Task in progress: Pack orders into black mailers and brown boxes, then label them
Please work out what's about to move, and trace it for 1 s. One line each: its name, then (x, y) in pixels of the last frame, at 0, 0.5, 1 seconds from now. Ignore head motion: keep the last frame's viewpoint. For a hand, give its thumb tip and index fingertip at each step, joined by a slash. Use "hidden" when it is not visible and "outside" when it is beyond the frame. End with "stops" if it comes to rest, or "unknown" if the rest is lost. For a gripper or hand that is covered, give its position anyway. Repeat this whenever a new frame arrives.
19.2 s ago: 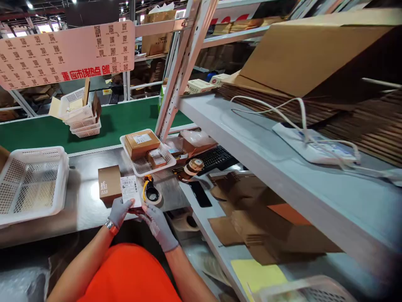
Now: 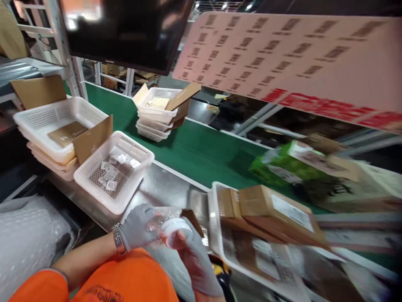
small jar with white lid: (176, 232) (186, 247) (198, 264)
clear bubble wrap pouch: (161, 221) (178, 243) (187, 234)
left hand: (160, 227)/(157, 216) (175, 236)/(175, 240) (185, 249)/(187, 252)

